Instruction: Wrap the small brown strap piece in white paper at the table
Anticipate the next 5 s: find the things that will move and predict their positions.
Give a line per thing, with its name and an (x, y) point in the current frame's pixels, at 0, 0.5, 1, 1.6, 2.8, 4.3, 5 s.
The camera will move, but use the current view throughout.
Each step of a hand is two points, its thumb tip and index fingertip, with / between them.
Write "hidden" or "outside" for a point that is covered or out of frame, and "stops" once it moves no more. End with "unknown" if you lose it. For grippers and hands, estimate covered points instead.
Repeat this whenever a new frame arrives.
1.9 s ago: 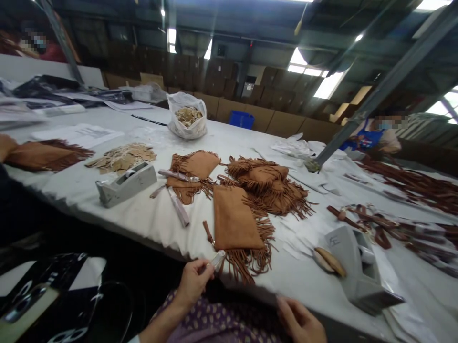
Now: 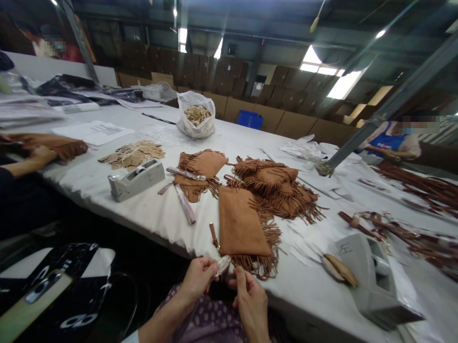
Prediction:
paper-wrapped wrist strap: (223, 266) (221, 265) (222, 268) (216, 295) (227, 291) stops
small brown zipper pull strap: (213, 233) (213, 233) (213, 233) (214, 237) (236, 252) hidden (239, 242)
right hand: (237, 266)/(231, 274) (223, 268)/(233, 257) (224, 268)/(230, 257) (216, 249)/(218, 246) (239, 255)/(240, 247) (306, 237)/(301, 238) (285, 239)/(282, 246)

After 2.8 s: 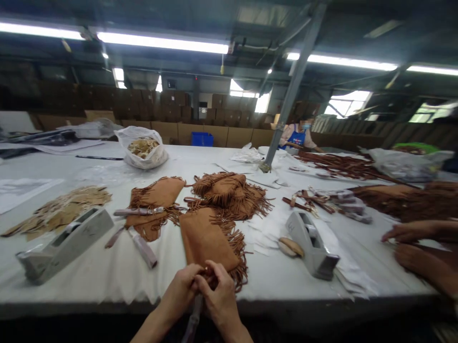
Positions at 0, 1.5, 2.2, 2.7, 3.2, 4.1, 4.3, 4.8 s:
small brown zipper pull strap: (203, 272) hidden (204, 259) (202, 261) (204, 262) (208, 267) (206, 270) (200, 278)
small white wrapping paper: hidden hidden (232, 259) (210, 274) (216, 269) (223, 249) (220, 252) (218, 266)
right hand: (201, 275)/(203, 265) (259, 229)/(257, 231) (237, 239)/(238, 246) (212, 248)/(210, 256) (212, 267)/(215, 276) (218, 249)/(220, 255) (215, 254)/(216, 260) (203, 275)/(204, 273)

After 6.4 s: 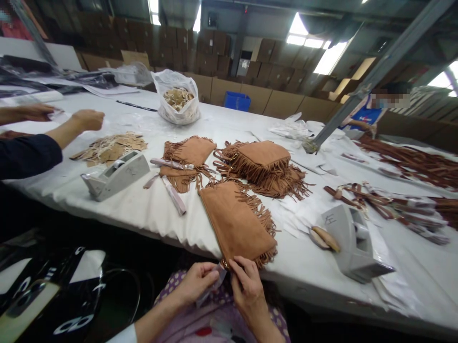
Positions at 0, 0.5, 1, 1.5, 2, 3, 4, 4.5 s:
small white wrapping paper: (212, 284) (206, 293) (213, 287) (213, 287) (212, 288) (218, 282) (220, 292) (220, 291)
left hand: (224, 271)/(225, 276) (220, 281)/(216, 282) (223, 269)/(222, 274) (228, 259)/(225, 270) (226, 264)/(225, 271) (228, 262)/(225, 269) (233, 267)/(227, 265) (227, 264)/(223, 271)
right hand: (238, 272)/(229, 259) (234, 273)/(221, 265) (237, 273)/(225, 258) (240, 277)/(236, 260) (224, 271)/(223, 277) (235, 275)/(229, 276) (232, 273)/(228, 287) (229, 266)/(226, 279)

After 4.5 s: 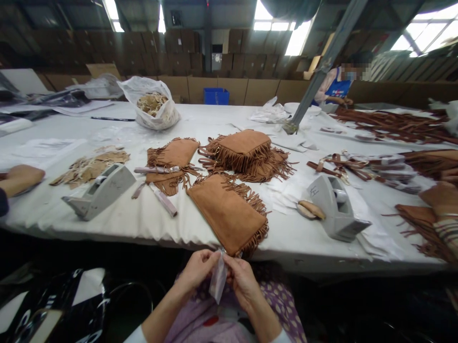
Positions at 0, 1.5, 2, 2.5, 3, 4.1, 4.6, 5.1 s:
small white wrapping paper: (218, 277) (216, 259) (218, 258) (222, 256) (222, 259) (219, 257) (213, 252) (207, 247)
left hand: (221, 251)/(219, 259) (219, 259)/(220, 261) (216, 260)/(217, 260) (218, 268)/(225, 264) (216, 272)/(228, 272) (219, 252)/(219, 267) unknown
right hand: (224, 253)/(223, 265) (220, 252)/(224, 266) (221, 253)/(226, 266) (221, 254)/(225, 261) (216, 252)/(220, 265) (217, 248)/(217, 257) unknown

